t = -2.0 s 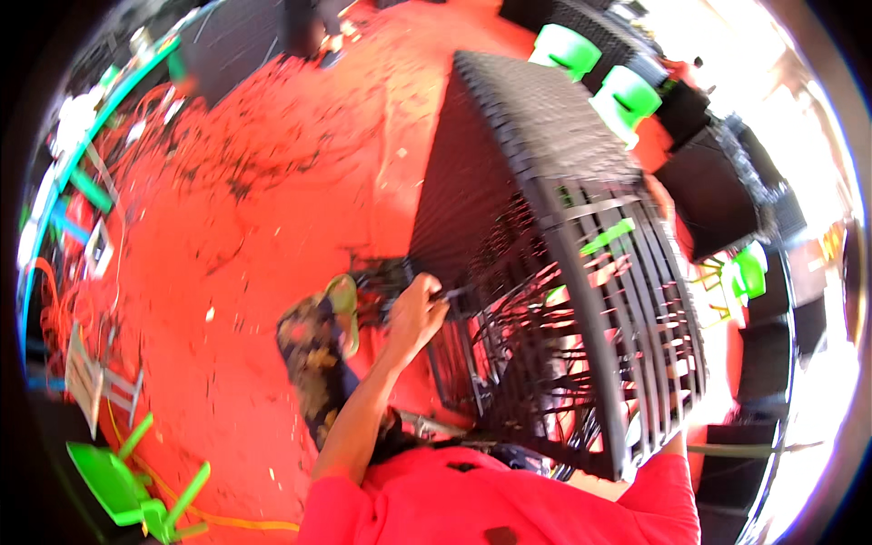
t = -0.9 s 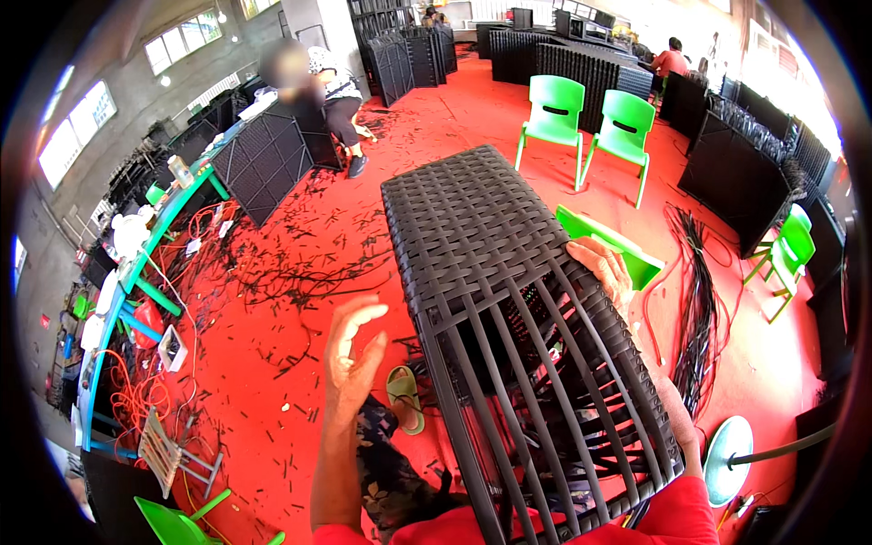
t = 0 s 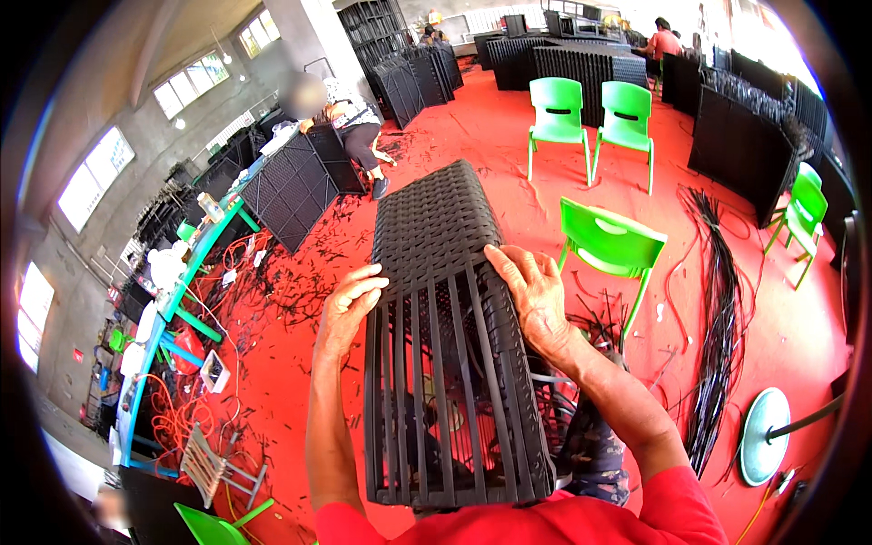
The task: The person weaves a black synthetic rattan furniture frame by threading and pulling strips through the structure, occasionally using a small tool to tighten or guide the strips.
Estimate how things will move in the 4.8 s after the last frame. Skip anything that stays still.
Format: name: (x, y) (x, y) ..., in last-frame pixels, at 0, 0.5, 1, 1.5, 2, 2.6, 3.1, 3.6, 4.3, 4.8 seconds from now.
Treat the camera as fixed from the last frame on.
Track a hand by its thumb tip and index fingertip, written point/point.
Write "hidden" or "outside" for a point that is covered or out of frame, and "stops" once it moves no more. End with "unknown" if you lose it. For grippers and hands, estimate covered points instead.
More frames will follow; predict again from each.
black woven rattan furniture frame: (447, 320) (497, 313) (516, 300) (511, 296) (506, 292) (505, 285) (506, 293) (488, 306) (520, 297) (566, 288)
long black rattan strip: hidden hidden hidden hidden hidden hidden hidden (572, 367) (582, 353) (617, 347)
left hand: (377, 292)/(385, 281) (431, 288)/(428, 280) (452, 291)/(448, 283) (447, 295)/(444, 287) (442, 297)/(438, 287) (439, 291)/(435, 285) (438, 296)/(435, 285) (405, 299)/(403, 292) (520, 258)/(527, 239) (577, 254)/(582, 242)
right hand: (505, 285)/(492, 246) (547, 299)/(569, 254) (561, 300)/(553, 288) (555, 300)/(546, 291) (553, 304)/(547, 294) (557, 309)/(553, 302) (546, 297)/(537, 294) (537, 295)/(534, 292) (535, 249)/(539, 245) (575, 231)/(575, 206)

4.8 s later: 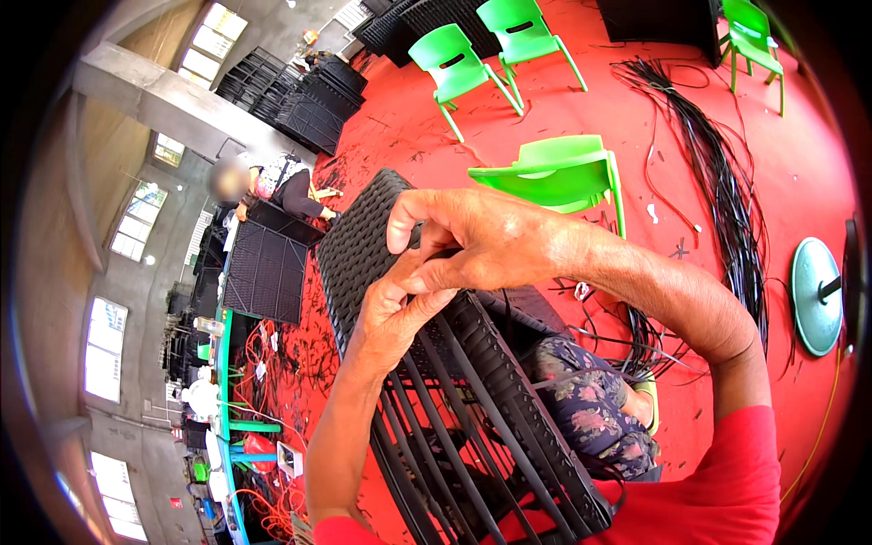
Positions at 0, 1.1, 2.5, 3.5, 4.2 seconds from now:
black woven rattan furniture frame: (443, 347) (398, 361) (423, 342) (404, 355) (376, 364)
long black rattan strip: (538, 386) (516, 271) (465, 347) hidden hidden
left hand: (447, 291)/(455, 265) (387, 341)/(390, 318) (405, 327)/(398, 310) (408, 320)/(419, 302) (399, 334)/(401, 316)
right hand: (416, 281)/(407, 245) (684, 324)/(685, 320) (434, 321)/(430, 301) (445, 357)/(431, 342) (439, 352)/(429, 348)

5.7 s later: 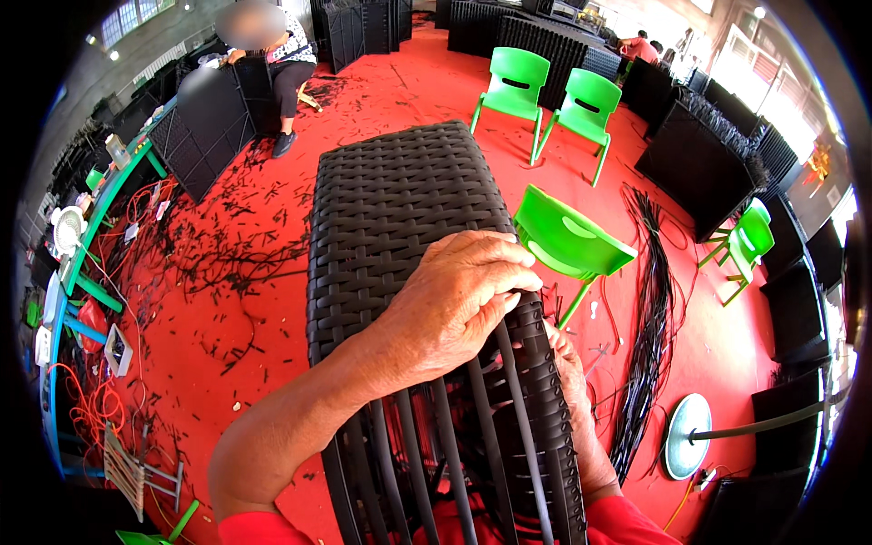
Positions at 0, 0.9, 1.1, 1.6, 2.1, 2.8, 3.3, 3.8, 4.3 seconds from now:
black woven rattan furniture frame: (433, 334) (455, 328) (456, 328) (481, 333) (476, 355) (479, 401) (490, 405) (486, 399) (502, 409)
long black rattan strip: hidden (559, 304) (529, 286) (542, 250) (459, 309) (556, 383) (572, 372) (581, 413) hidden
left hand: (512, 302)/(532, 284) (503, 308)/(525, 295) (500, 307)/(518, 288) (501, 298)/(497, 307) (505, 304)/(488, 319) (526, 295)/(508, 302) (544, 296)/(521, 298) (544, 283)/(536, 281) (557, 314)/(544, 306)
right hand: (544, 336)/(514, 321) (574, 278)/(581, 311) (541, 266)/(556, 291) (552, 277)/(540, 260) (628, 367)/(630, 375) (641, 458)/(641, 456) (648, 487)/(649, 486) (650, 472)/(648, 469) (611, 422)/(609, 415)

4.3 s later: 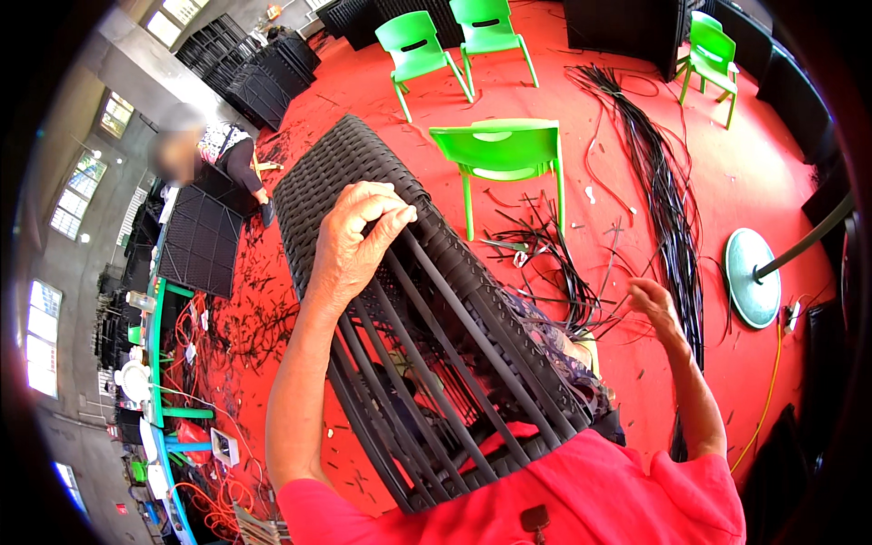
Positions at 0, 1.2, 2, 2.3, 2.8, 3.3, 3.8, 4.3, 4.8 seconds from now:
black woven rattan furniture frame: (416, 311) (439, 293) (435, 290) (437, 291) (435, 290) (433, 290) (438, 284) stops
looped bunch of black rattan strips: hidden hidden hidden hidden hidden (538, 324) (533, 297) (532, 289) (518, 259)
left hand: (412, 217)/(405, 216) (466, 292)/(465, 275) (461, 270)/(453, 264) (456, 268)/(450, 262) (472, 282)/(457, 228) (441, 270)/(426, 248) (450, 274)/(439, 239) (473, 283)/(428, 244) (444, 270)/(434, 243)
right hand: (634, 291)/(631, 284) (520, 291)/(483, 280) (511, 314)/(478, 305) (495, 329)/(483, 317) (503, 325)/(484, 322) (519, 341)/(488, 335) (514, 328)/(491, 331) (522, 309)/(480, 309) (529, 281)/(516, 245)

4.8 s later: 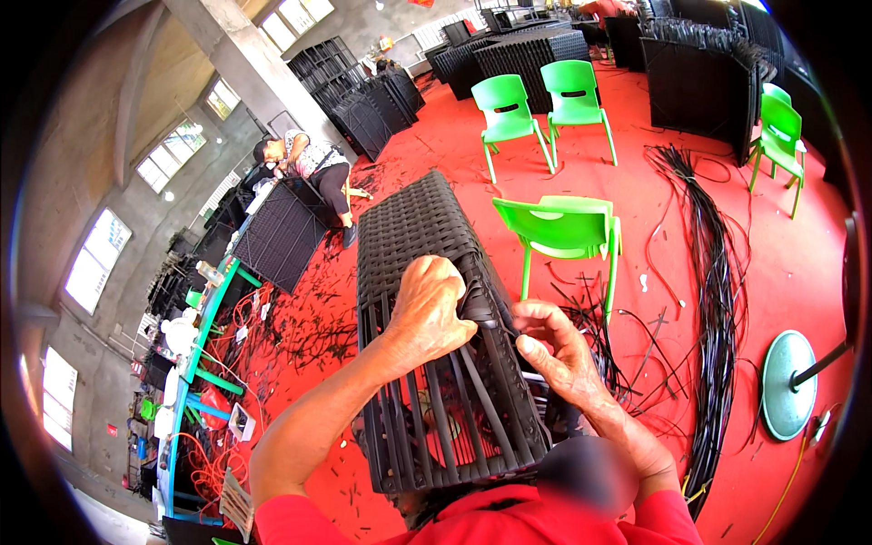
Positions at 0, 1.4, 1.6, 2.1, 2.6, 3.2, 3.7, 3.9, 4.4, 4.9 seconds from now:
black woven rattan furniture frame: (443, 330) (437, 331) (435, 338) (438, 339) (447, 350) (447, 355) (446, 347) stops
looped bunch of black rattan strips: (515, 327) (481, 318) (478, 319) (480, 318) (474, 314) (482, 302) (469, 289) (464, 284) (440, 307) (511, 273)
left hand: (460, 323)/(454, 300) (476, 340)/(472, 306) (477, 340)/(469, 302) (460, 306)/(458, 296) (452, 301)/(451, 298) (442, 278)/(449, 287) (475, 340)/(465, 293) (466, 308)/(466, 303) (423, 245)/(445, 261) (472, 282)/(473, 278)
right hand: (517, 347)/(518, 315) (488, 344)/(456, 281) (488, 345)/(456, 279) (502, 337)/(468, 287) (512, 341)/(494, 311) (478, 291)/(471, 284) (455, 275)/(459, 270) (472, 278)/(471, 264) (463, 351)/(478, 299) (505, 328)/(508, 339)

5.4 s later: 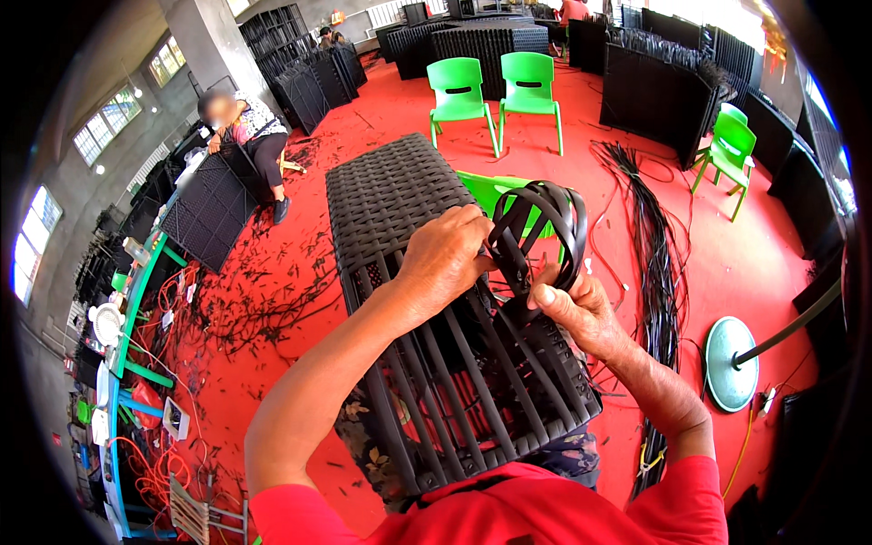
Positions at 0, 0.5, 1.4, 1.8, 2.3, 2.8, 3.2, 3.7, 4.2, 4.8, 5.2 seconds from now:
black woven rattan furniture frame: (447, 311) (441, 313) (436, 312) (428, 311) (446, 306) stops
looped bunch of black rattan strips: (537, 234) (539, 236) (536, 241) (525, 241) (531, 237) (511, 234) (495, 215) (514, 217) (517, 223) (497, 186) (495, 202)
left hand: (487, 262)/(486, 242) (480, 254)/(481, 236) (471, 249)/(472, 242) (466, 253)/(470, 241) (479, 246)/(485, 240) (484, 245)/(484, 232) (476, 241)/(484, 228) (484, 258)/(487, 276) (490, 250)/(488, 273) (485, 253)/(476, 278) (481, 252)/(476, 271)
right hand: (537, 291)/(528, 302) (547, 285)/(533, 301) (548, 293)/(537, 309) (531, 299)/(525, 311) (522, 296)/(525, 296) (522, 287)/(550, 296) (504, 278)/(530, 279) (514, 265)/(505, 270) (518, 262)/(530, 264) (478, 222)/(495, 237) (509, 242)/(527, 237)

